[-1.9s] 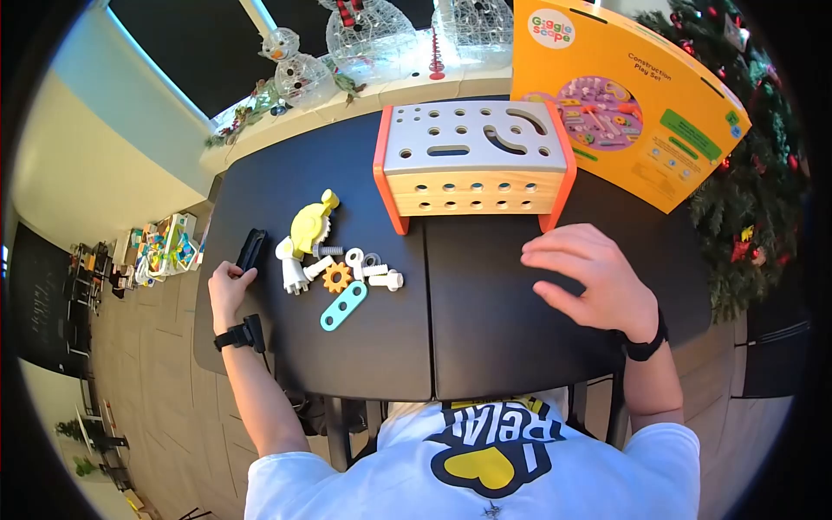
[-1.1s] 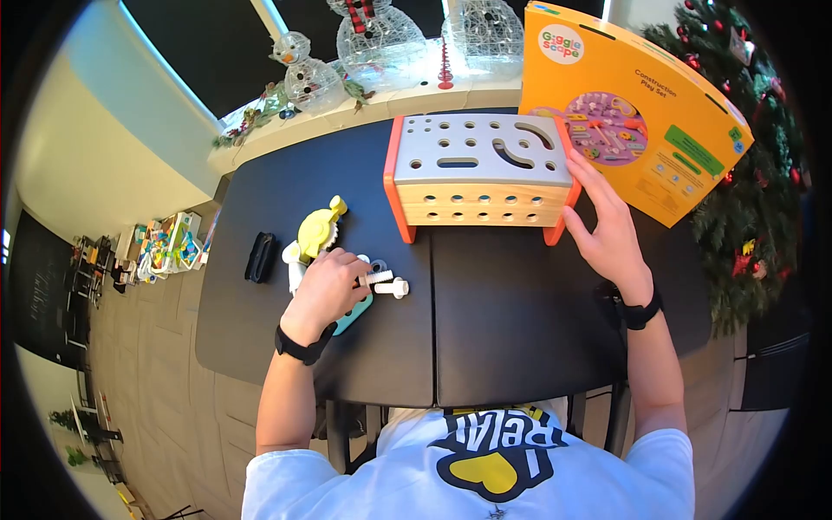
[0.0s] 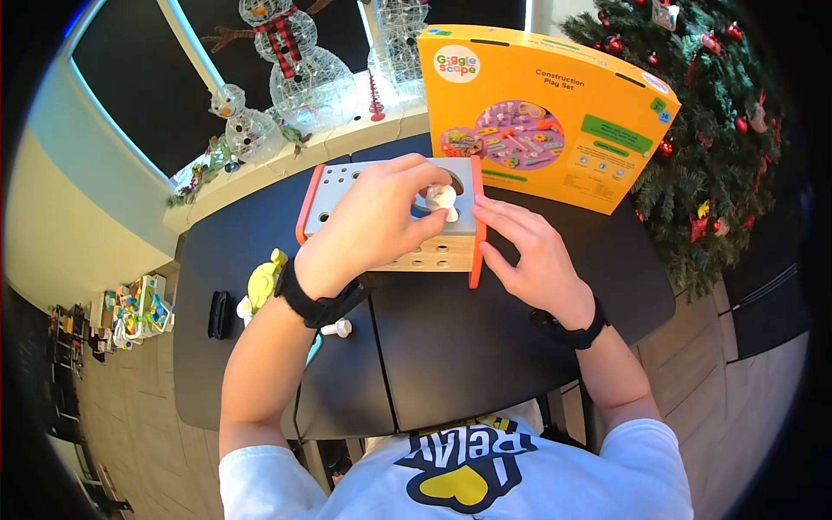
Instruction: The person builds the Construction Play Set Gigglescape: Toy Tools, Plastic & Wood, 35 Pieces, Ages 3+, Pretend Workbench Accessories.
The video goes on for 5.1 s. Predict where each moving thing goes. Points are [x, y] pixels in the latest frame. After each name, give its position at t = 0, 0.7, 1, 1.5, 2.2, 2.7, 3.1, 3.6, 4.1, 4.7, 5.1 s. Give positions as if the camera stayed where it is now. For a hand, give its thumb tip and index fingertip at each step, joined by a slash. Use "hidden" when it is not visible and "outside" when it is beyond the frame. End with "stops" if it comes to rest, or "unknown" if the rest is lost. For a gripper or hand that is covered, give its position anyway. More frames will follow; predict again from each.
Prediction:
left hand: [438, 212]/[444, 187] [453, 196]/[465, 182] [453, 199]/[461, 187] [459, 207]/[465, 189] [467, 210]/[471, 192] [464, 211]/[469, 194] [456, 210]/[463, 196] [453, 208]/[465, 199] [459, 209]/[459, 197] [465, 207]/[470, 195] [460, 214]/[464, 199]

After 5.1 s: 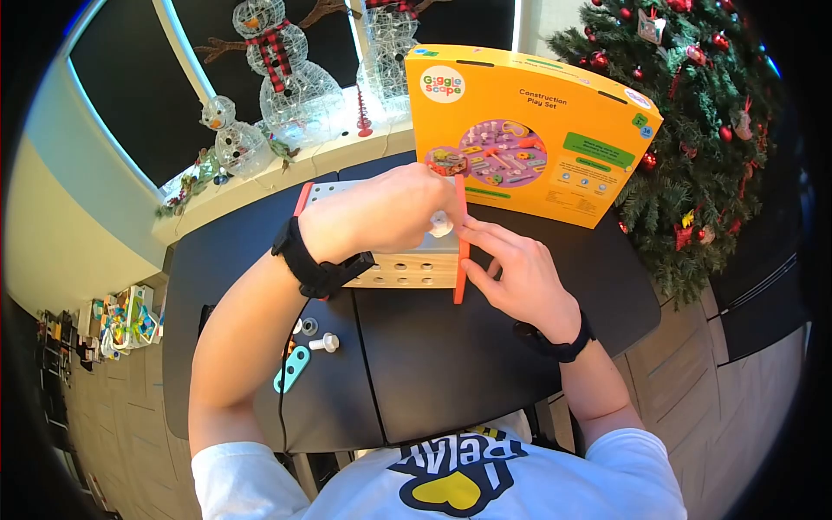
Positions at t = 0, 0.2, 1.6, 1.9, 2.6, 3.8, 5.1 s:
wooden toy workbench with orange ends: [391, 246] [391, 246] [391, 246] [391, 246] [391, 246] [391, 246] [368, 242]
white toy bolt: [441, 224] [441, 216] [440, 231] [447, 225] [444, 227] [446, 223] [418, 264]
left hand: [444, 232]/[448, 218] [450, 226]/[447, 214] [441, 236]/[447, 224] [436, 233]/[435, 220] [446, 227]/[450, 216] [451, 229]/[449, 218] [401, 253]/[405, 234]
right hand: [469, 267]/[462, 234] [469, 267]/[461, 233] [470, 265]/[461, 233] [466, 257]/[465, 217] [463, 255]/[463, 217] [464, 254]/[464, 217] [462, 271]/[466, 229]

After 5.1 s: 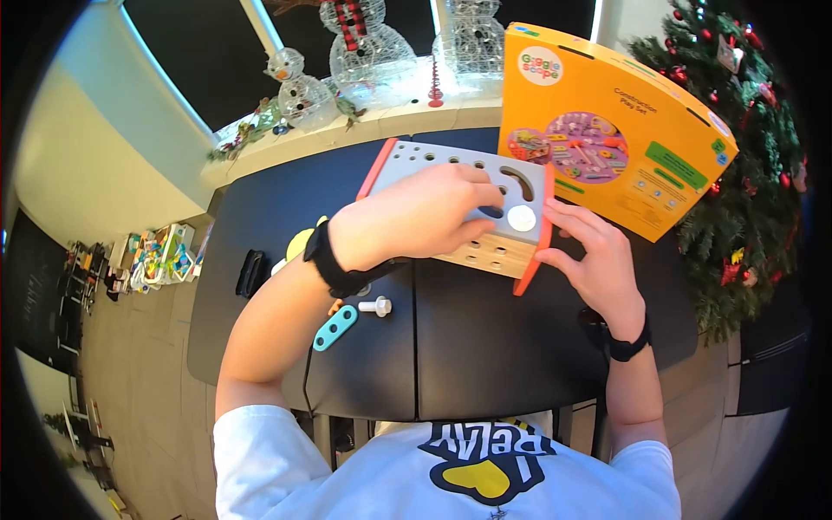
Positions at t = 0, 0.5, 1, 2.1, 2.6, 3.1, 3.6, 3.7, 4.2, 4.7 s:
gray toy bolt: hidden [324, 276] [321, 272] [450, 263] [459, 258] stops
gray toy nut: [363, 289] [363, 289] [363, 289] [363, 289] [363, 289] [363, 289] [372, 278] [398, 280] [487, 316] [550, 260]
left hand: [486, 227]/[493, 208] [316, 264]/[322, 254] [308, 283]/[311, 272] [461, 276]/[442, 261] [443, 283]/[426, 266] [362, 306]/[367, 278] [373, 287]/[375, 275] [394, 289]/[395, 274] [467, 320]/[459, 297] [444, 278]/[480, 231]
right hand: [539, 258]/[551, 215] [526, 285]/[543, 242] [541, 273]/[544, 222] [540, 276]/[541, 231] [542, 276]/[542, 228] [520, 306]/[507, 268] [504, 312]/[489, 283] [495, 317]/[477, 288] [491, 326]/[490, 307] [546, 269]/[549, 259]

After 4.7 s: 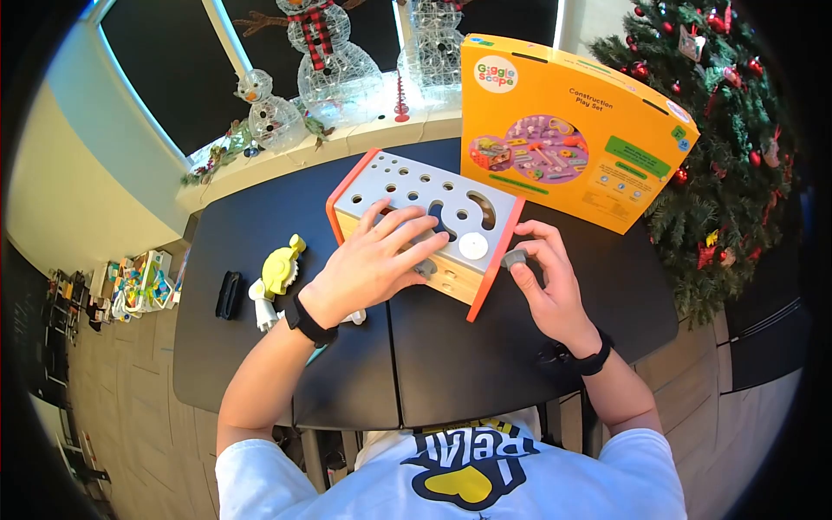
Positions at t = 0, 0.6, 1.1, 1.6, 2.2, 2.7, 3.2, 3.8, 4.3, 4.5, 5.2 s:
wooden toy workbench with orange ends: [422, 227] [429, 224] [456, 213] [455, 234] [455, 253] stops
gray toy bolt: [425, 268] [425, 268] [481, 186] [468, 185] [439, 208] [432, 226] [432, 236] stops
gray toy nut: [514, 259] [515, 268] [553, 239] [541, 227] [535, 244] hidden hidden [450, 240] stops
left hand: [413, 286]/[443, 237] [400, 260]/[449, 235] [431, 232]/[492, 180] [442, 241]/[472, 175] [436, 227]/[422, 194] [421, 231]/[424, 219] [416, 240]/[423, 236] [420, 240]/[423, 232] [422, 241]/[422, 231] [422, 239]/[425, 234] [422, 241]/[422, 238]
right hand: [510, 267]/[513, 258] [515, 272]/[511, 264] [554, 243]/[547, 237] [539, 234]/[539, 226] [540, 251]/[533, 230] [492, 245]/[477, 239] [465, 234]/[462, 228] [458, 238]/[450, 234] [449, 239]/[449, 229] [446, 237]/[447, 232] [445, 236]/[450, 236]

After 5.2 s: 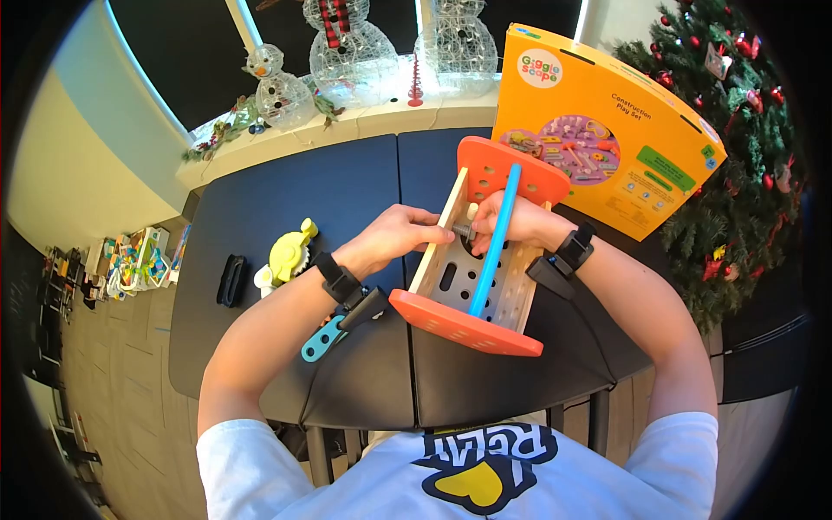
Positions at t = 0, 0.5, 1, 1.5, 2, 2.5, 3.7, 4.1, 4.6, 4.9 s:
right hand: [471, 231]/[476, 231] [473, 236]/[482, 248] [471, 234]/[479, 227] [474, 227]/[473, 225] [474, 233]/[482, 238] [471, 235]/[484, 251] [471, 230]/[481, 235] stops

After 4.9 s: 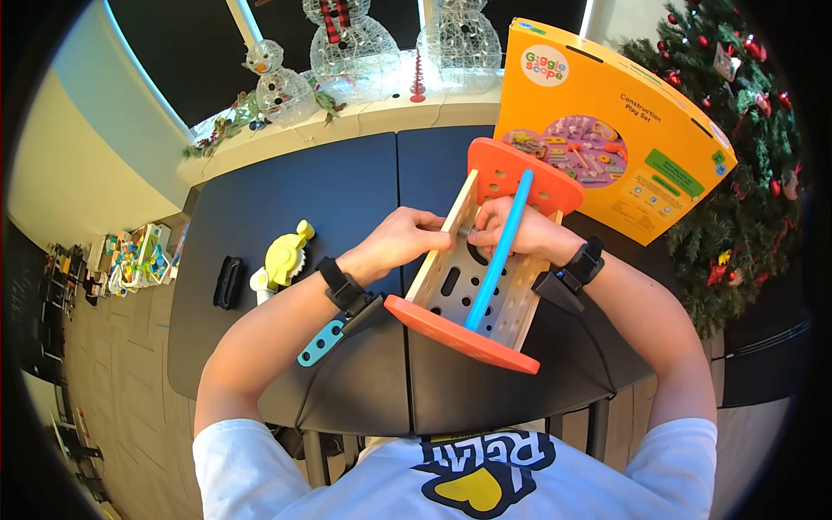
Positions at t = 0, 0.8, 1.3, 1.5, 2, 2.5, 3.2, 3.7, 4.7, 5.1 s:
right hand: [469, 236]/[479, 237] [470, 241]/[481, 245] [468, 236]/[483, 251] [466, 228]/[479, 237] stops

